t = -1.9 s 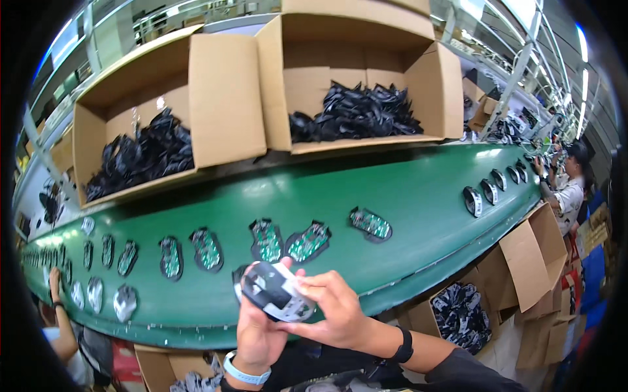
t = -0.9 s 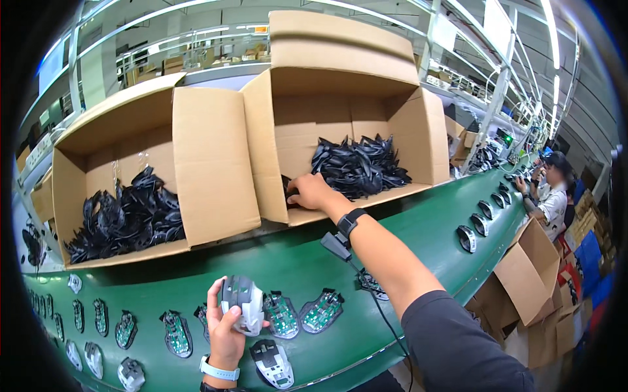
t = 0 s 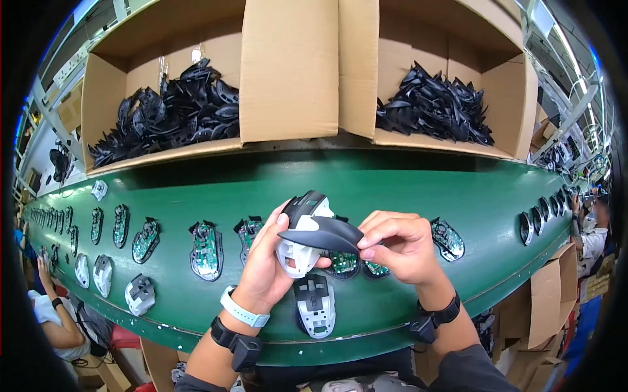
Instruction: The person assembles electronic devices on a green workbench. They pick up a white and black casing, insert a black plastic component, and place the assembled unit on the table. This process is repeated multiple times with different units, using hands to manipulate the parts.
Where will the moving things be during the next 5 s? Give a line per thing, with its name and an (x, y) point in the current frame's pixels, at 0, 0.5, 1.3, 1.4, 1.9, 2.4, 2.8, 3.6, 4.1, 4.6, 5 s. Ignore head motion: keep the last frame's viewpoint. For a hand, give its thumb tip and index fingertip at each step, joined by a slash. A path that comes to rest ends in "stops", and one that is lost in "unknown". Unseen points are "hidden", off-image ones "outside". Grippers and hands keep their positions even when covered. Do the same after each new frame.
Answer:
white and black mouse casing: (304, 230) (319, 248) (327, 259) (334, 267) (339, 247) (324, 229) (405, 252) (462, 230) (505, 211) (511, 215) (511, 215)
black plastic side panel: (324, 235) (346, 268) (349, 275) (355, 282) (341, 279) (324, 255) hidden hidden hidden hidden hidden
white and black mouse casing: (314, 305) (314, 305) (314, 305) (314, 305) (314, 305) (314, 305) (314, 305) (314, 305) (314, 305) (366, 293) (340, 242)
black plastic side panel: hidden hidden hidden hidden hidden hidden hidden hidden hidden (402, 114) (429, 110)
left hand: (282, 215)/(303, 199) (302, 226)/(319, 215) (325, 257)/(322, 231) (327, 265)/(326, 234) (299, 276)/(302, 228) (311, 265)/(291, 228) (338, 284)/(342, 281) (288, 256)/(280, 252) (337, 270)/(327, 268) (364, 308)/(344, 279) (326, 266)/(314, 219)
right hand: (360, 257)/(366, 245) (357, 280)/(384, 262) (349, 284)/(351, 208) (346, 297)/(332, 216) (336, 291)/(361, 205) (343, 265)/(354, 192) (388, 265)/(395, 227) (457, 247)/(451, 231) (499, 208)/(503, 198) (405, 124)/(410, 116) (431, 129)/(431, 119)

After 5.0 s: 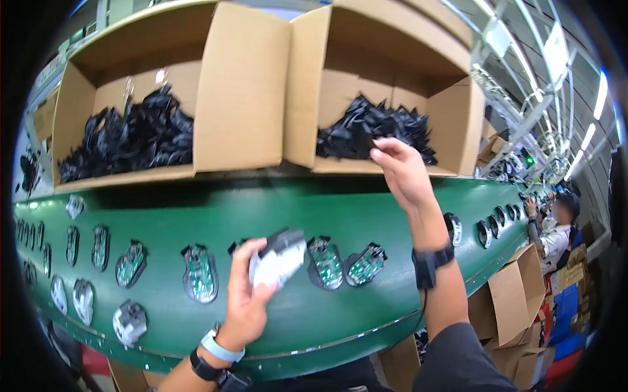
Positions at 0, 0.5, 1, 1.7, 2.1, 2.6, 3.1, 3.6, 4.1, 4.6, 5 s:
white and black mouse casing: (278, 259) (257, 243) (264, 247) (274, 270) (257, 262) (365, 279) (401, 261) (433, 244) (420, 242) (447, 221) (446, 216)
black plastic side panel: (364, 139) (279, 256) (287, 254) (287, 295) (280, 283) (371, 272) (402, 257) (429, 242) (417, 244) hidden hidden
mouse base with green circuit board: (364, 265) (364, 265) (364, 265) (364, 265) (364, 265) (364, 265) (364, 265) (364, 265) (417, 244) hidden hidden
left hand: (270, 283)/(258, 242) (253, 265)/(248, 236) (289, 294)/(234, 238) (239, 284)/(243, 260) (260, 290)/(234, 250) (289, 303)/(291, 301) (290, 306)/(291, 305) (284, 304)/(285, 303) (287, 304)/(289, 301) (361, 361)/(357, 355) outside
right hand: (365, 157)/(366, 147) (275, 285)/(282, 274) (282, 276)/(278, 248) (275, 308)/(298, 233) (277, 291)/(300, 218) (370, 280)/(368, 254) (399, 266)/(407, 248) (426, 251)/(432, 234) (416, 250)/(413, 234) (445, 219)/(448, 209) (444, 211)/(446, 202)

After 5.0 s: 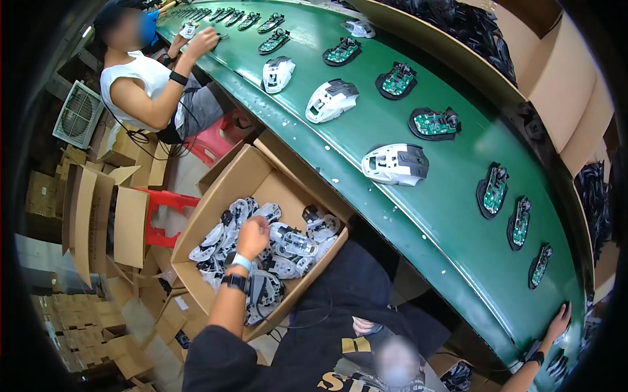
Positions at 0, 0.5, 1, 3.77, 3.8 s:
white and black mouse casing: (564, 312) (563, 326) stops
white and black mouse casing: hidden (263, 204) (367, 129) (521, 215) (523, 223)
left hand: (274, 227)/(273, 223) (273, 211)/(264, 204) (330, 105)/(363, 85) (525, 223)/(529, 184) (523, 233)/(528, 196)
right hand: (566, 307)/(572, 304) (587, 292)/(593, 289) (537, 85)/(535, 81) (506, 239)/(521, 203) (505, 249)/(520, 211)

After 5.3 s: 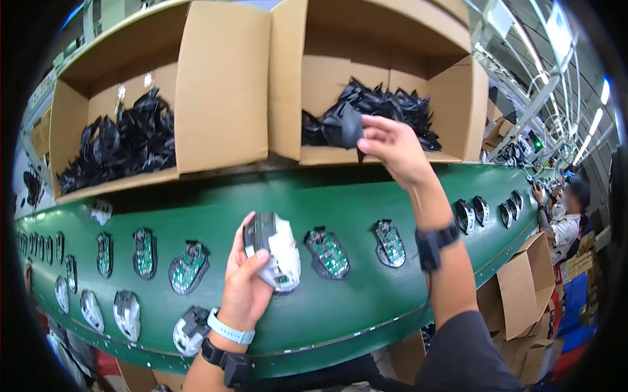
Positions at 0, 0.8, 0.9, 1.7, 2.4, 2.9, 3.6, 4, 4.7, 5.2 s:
white and black mouse casing: (272, 251) (277, 241) (286, 229) (288, 264) (415, 229) (395, 238) (399, 240) (400, 234) (446, 232) (454, 231)
black plastic side panel: (350, 128) (300, 241) (308, 236) (292, 291) (411, 227) (392, 239) (397, 240) hidden hidden hidden
white and black mouse casing: (192, 330) (192, 330) (192, 330) (192, 330) (192, 330) (192, 330) (192, 330) (192, 330) (223, 318) (231, 261)
left hand: (267, 254)/(257, 215) (272, 264)/(264, 221) (278, 270)/(273, 230) (256, 285)/(258, 247) (317, 299)/(318, 298) (312, 300)/(313, 299) (312, 307)/(312, 306) (309, 358)/(314, 357) (234, 346)/(207, 322) (215, 296)/(209, 248)
right hand: (356, 150)/(351, 128) (298, 258)/(289, 240) (298, 255)/(290, 236) (292, 296)/(301, 230) (404, 236)/(405, 214) (391, 242)/(392, 224) (396, 243)/(395, 225) (393, 236)/(394, 218) (446, 232)/(449, 219) (447, 234)/(471, 206)

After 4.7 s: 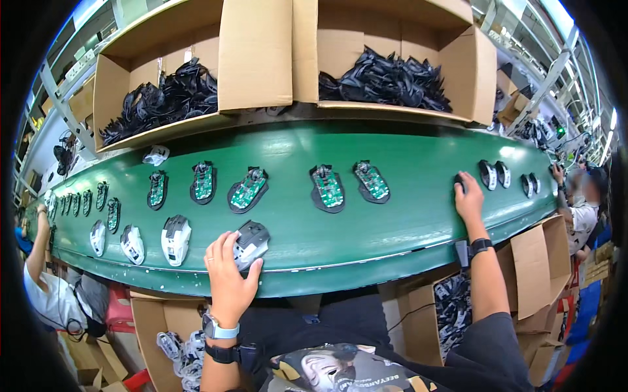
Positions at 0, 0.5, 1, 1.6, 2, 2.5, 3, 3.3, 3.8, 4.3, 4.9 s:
white and black mouse casing: (249, 245) (256, 170) (255, 170) (251, 151) (254, 154) (253, 152) (261, 152) (261, 155) (264, 160) (309, 171) (390, 167)
black plastic side panel: hidden hidden (354, 84) (282, 158) (283, 166) (280, 167) (283, 179) (271, 187) (274, 190) (310, 175) (393, 175)
left hand: (256, 264)/(235, 236) (250, 186)/(248, 159) (234, 175)/(259, 166) (277, 198)/(247, 152) (285, 202)/(252, 152) (285, 200)/(248, 150) (274, 195)/(234, 145) (237, 193)/(243, 166) (237, 192)/(244, 165) (294, 226)/(297, 214) (290, 214)/(287, 207)
right hand: (459, 185)/(462, 173) (459, 185)/(481, 160) (352, 93)/(359, 89) (281, 167)/(281, 160) (280, 175)/(285, 165) (274, 180)/(281, 166) (273, 194)/(287, 133) (256, 199)/(283, 133) (262, 194)/(272, 138) (311, 181)/(311, 153) (394, 184)/(388, 165)

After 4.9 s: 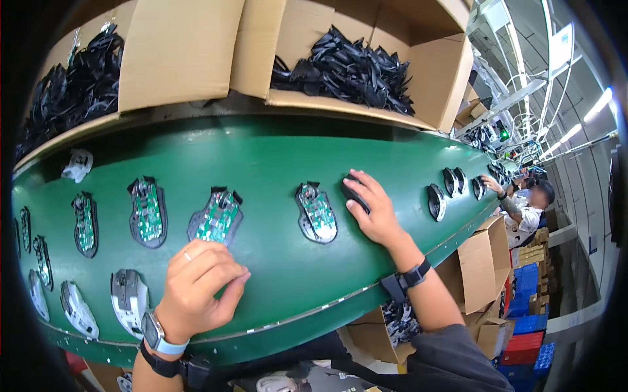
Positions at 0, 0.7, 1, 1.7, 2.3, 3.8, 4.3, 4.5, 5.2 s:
white and black mouse casing: (355, 193) (425, 189) (426, 187) (436, 204) stops
white and black mouse casing: hidden (151, 385) (150, 378) (219, 324) (133, 246) (224, 298) (323, 322) (332, 328) (335, 329)
black plastic side panel: hidden hidden hidden hidden hidden (316, 276) (356, 298) (382, 308) (353, 314)
black plastic side panel: hidden hidden hidden hidden hidden (318, 271) (349, 279) stops
left hand: (244, 276)/(242, 274) (169, 383)/(164, 385) (160, 380)/(153, 384) (162, 328)/(208, 295) (141, 256)/(133, 218) (230, 311)/(228, 281) (330, 320)/(273, 288) (347, 325)/(287, 302) (352, 325)/(303, 307)
right hand: (352, 204)/(348, 182) (421, 184)/(424, 175) (426, 181)/(433, 171) (252, 337)/(231, 299) (124, 102)/(123, 72) (328, 280)/(341, 270) (368, 317)/(380, 301) (378, 314)/(394, 304) (349, 326)/(350, 308)

